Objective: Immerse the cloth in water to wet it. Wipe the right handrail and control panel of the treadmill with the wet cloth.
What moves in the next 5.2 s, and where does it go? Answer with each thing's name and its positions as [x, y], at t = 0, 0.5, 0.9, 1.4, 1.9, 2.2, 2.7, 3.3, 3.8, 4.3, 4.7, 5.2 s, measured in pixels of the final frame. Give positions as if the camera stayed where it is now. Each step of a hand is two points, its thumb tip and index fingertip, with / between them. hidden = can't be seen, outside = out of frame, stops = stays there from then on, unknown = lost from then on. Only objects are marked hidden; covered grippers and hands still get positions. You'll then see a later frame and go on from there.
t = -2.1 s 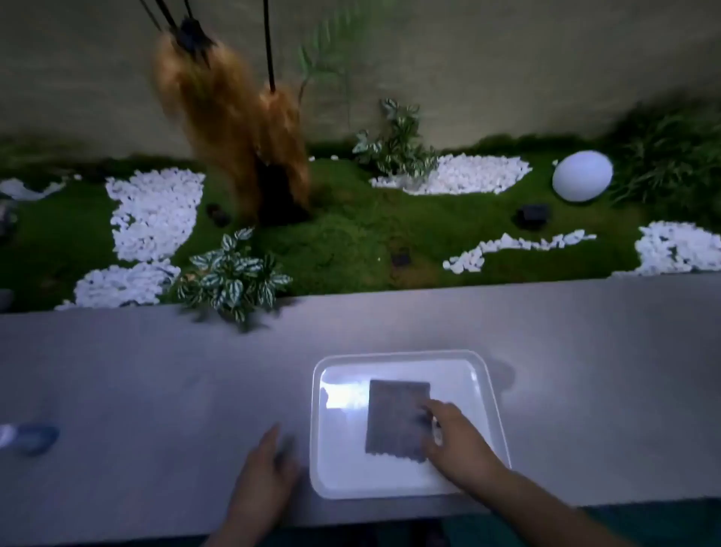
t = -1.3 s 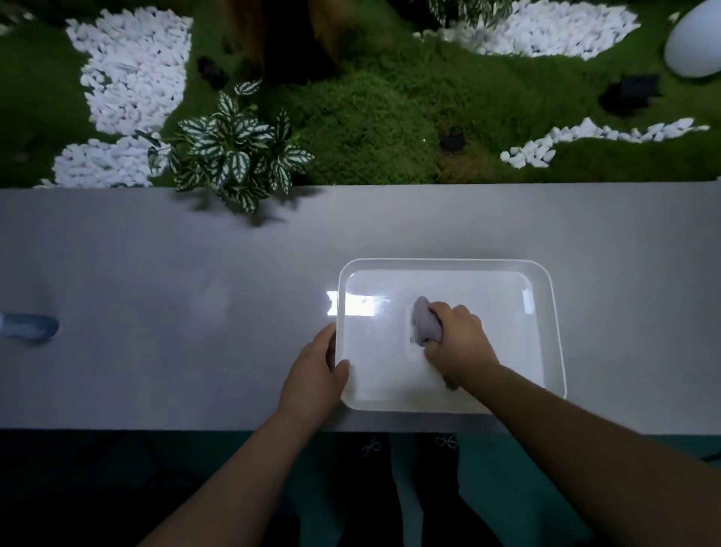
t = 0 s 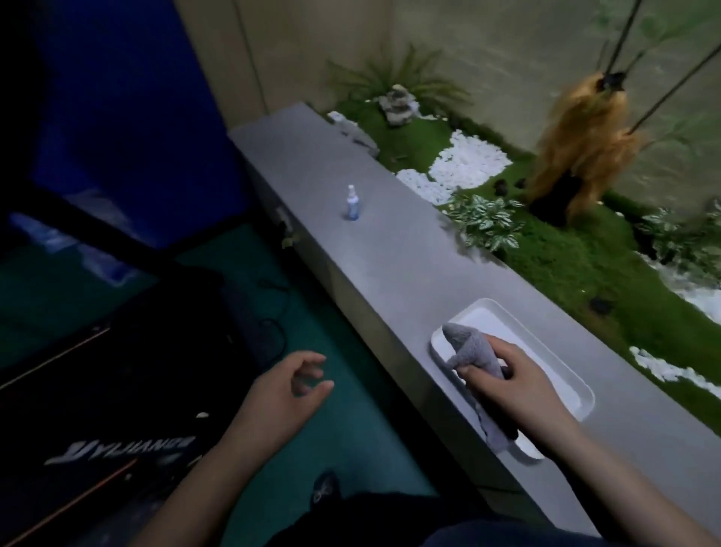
grey cloth: [478, 368] [225, 467] outside outside outside outside outside outside outside outside outside outside
left hand: [330, 387]/[328, 365] outside/[41, 527] outside outside outside outside outside outside outside outside outside outside
right hand: [462, 370]/[450, 349] [205, 460]/[208, 474] outside outside outside outside outside outside outside outside outside outside

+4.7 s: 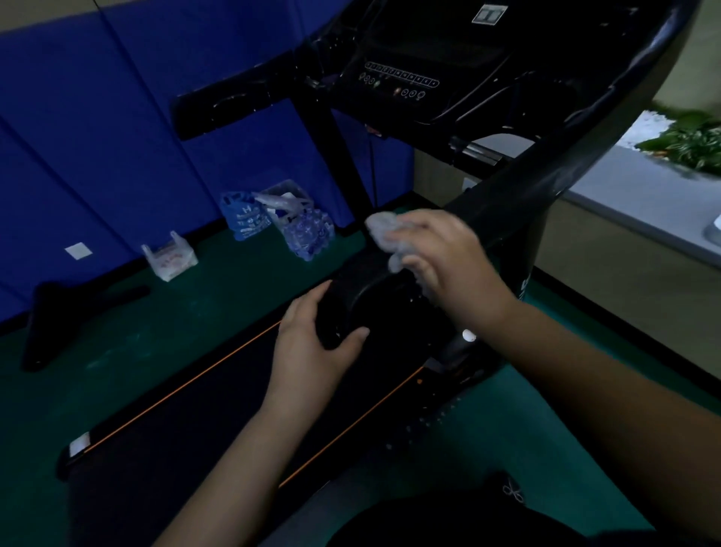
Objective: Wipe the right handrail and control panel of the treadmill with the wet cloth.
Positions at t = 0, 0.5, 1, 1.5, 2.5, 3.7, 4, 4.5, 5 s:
grey cloth: [390, 235] [421, 277] [435, 271] [449, 267] [385, 301] [497, 242] [534, 187] [560, 185] [560, 180]
left hand: [364, 331]/[331, 282] [375, 278]/[363, 248] [379, 275]/[369, 250] [376, 280]/[372, 255] [347, 339]/[356, 264] [467, 236]/[470, 181] [480, 229]/[473, 184] [488, 224]/[475, 186] [488, 223]/[471, 183]
right hand: [396, 244]/[383, 236] [422, 291]/[434, 253] [445, 269]/[467, 234] [460, 266]/[476, 239] [386, 319]/[405, 284] [497, 246]/[499, 244] [537, 193]/[548, 181] [569, 186]/[580, 185] [564, 186]/[572, 182]

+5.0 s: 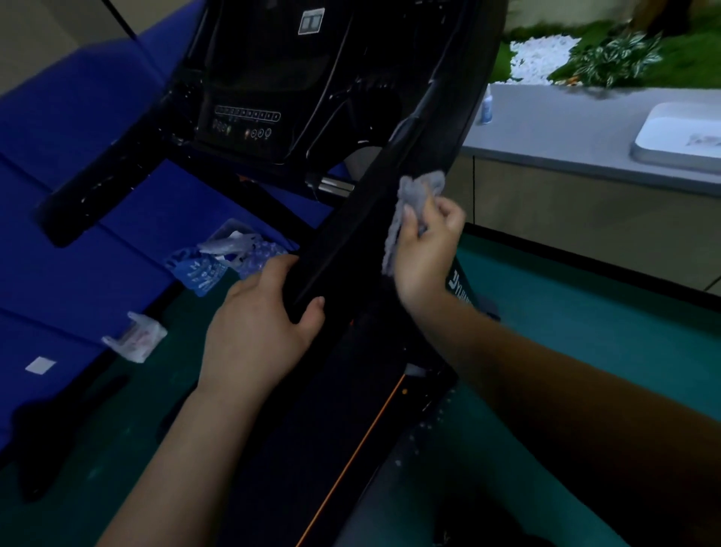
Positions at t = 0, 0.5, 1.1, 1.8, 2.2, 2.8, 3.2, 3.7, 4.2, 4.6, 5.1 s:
grey cloth: [410, 203] [401, 163] [372, 156] [412, 93] [402, 143] [466, 104] [405, 109] [427, 55] outside [443, 10] outside
left hand: [323, 299]/[295, 256] [358, 238]/[329, 210] [373, 216]/[339, 204] [372, 217]/[338, 207] [372, 217]/[338, 206] [372, 216]/[339, 206] [374, 214]/[341, 204] [373, 214]/[341, 210] stops
right hand: [415, 210]/[426, 200] [411, 169]/[406, 145] [380, 169]/[365, 165] [421, 92]/[422, 99] [415, 168]/[409, 133] [476, 105]/[481, 99] [423, 111]/[405, 96] [434, 50]/[423, 55] outside outside/[448, 8] outside

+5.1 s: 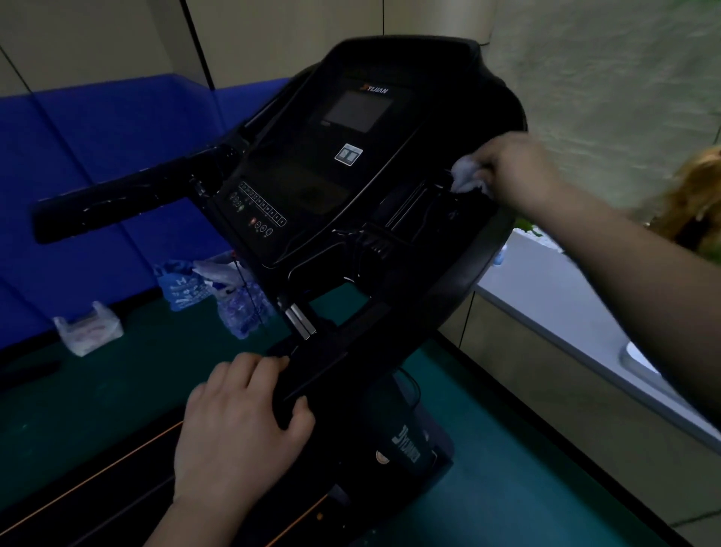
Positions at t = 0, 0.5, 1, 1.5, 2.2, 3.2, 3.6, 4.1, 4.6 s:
grey cloth: [469, 176] [399, 255] [363, 242] [373, 252] [439, 211] [480, 140] [474, 124] [457, 156] [457, 181]
left hand: [301, 401]/[280, 371] [301, 401]/[280, 371] [300, 402]/[281, 371] [300, 403]/[281, 371] [338, 345]/[317, 312] [458, 255]/[410, 245] [457, 255]/[409, 246] [451, 266]/[407, 253] [450, 268]/[406, 255]
right hand: [480, 181]/[469, 180] [419, 256]/[406, 251] [378, 237]/[361, 234] [385, 250]/[363, 241] [450, 211]/[446, 206] [489, 132]/[480, 135] [481, 114]/[475, 113] [472, 152]/[453, 149] [472, 167]/[455, 173]

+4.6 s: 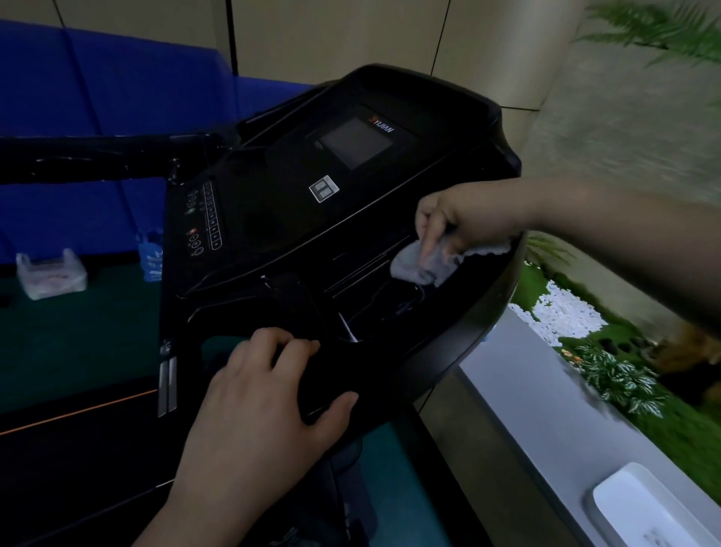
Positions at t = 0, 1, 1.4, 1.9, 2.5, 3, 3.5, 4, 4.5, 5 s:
grey cloth: [426, 263] [394, 299] [360, 305] [352, 306] [405, 295] [379, 243] [328, 275] [373, 248] [398, 269] [389, 262]
right hand: [447, 253]/[427, 252] [418, 299]/[394, 299] [370, 310]/[348, 303] [356, 308]/[340, 310] [421, 305]/[410, 308] [393, 257]/[379, 249] [346, 275]/[330, 266] [390, 252]/[384, 233] [401, 268]/[388, 262] [398, 260]/[377, 255]

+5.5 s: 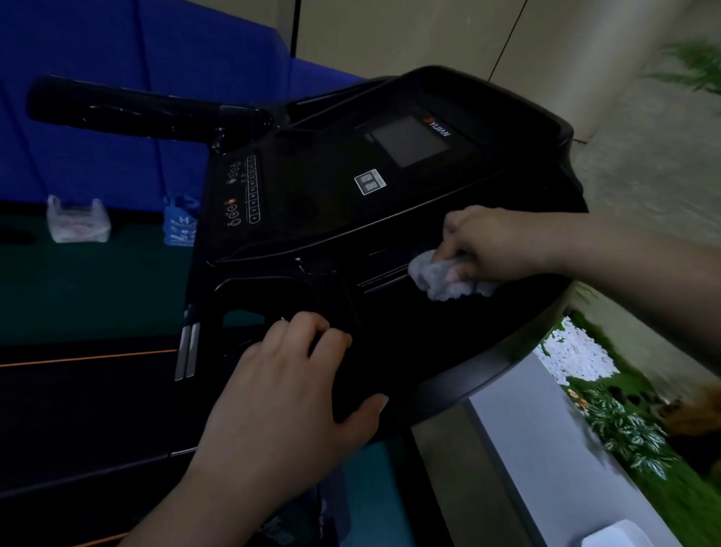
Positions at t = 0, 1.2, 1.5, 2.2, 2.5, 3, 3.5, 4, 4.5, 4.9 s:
grey cloth: [442, 277] [395, 265] [331, 278] [236, 275] [292, 293] [290, 331] [284, 353] [249, 358] [191, 292] [185, 314]
left hand: [382, 399]/[345, 349] [375, 404]/[343, 346] [287, 433]/[244, 394] [298, 437]/[245, 412] [300, 433]/[245, 413] [298, 428]/[242, 411] [298, 431]/[246, 406] [99, 455]/[91, 411] [42, 459]/[22, 450] [46, 456]/[21, 455]
right hand: [448, 282]/[432, 270] [399, 264]/[388, 254] [345, 280]/[341, 269] [253, 282]/[248, 271] [294, 296]/[287, 293] [314, 333]/[301, 333] [297, 348]/[296, 352] [232, 357]/[217, 349] [190, 299]/[198, 287] [182, 312]/[187, 305]

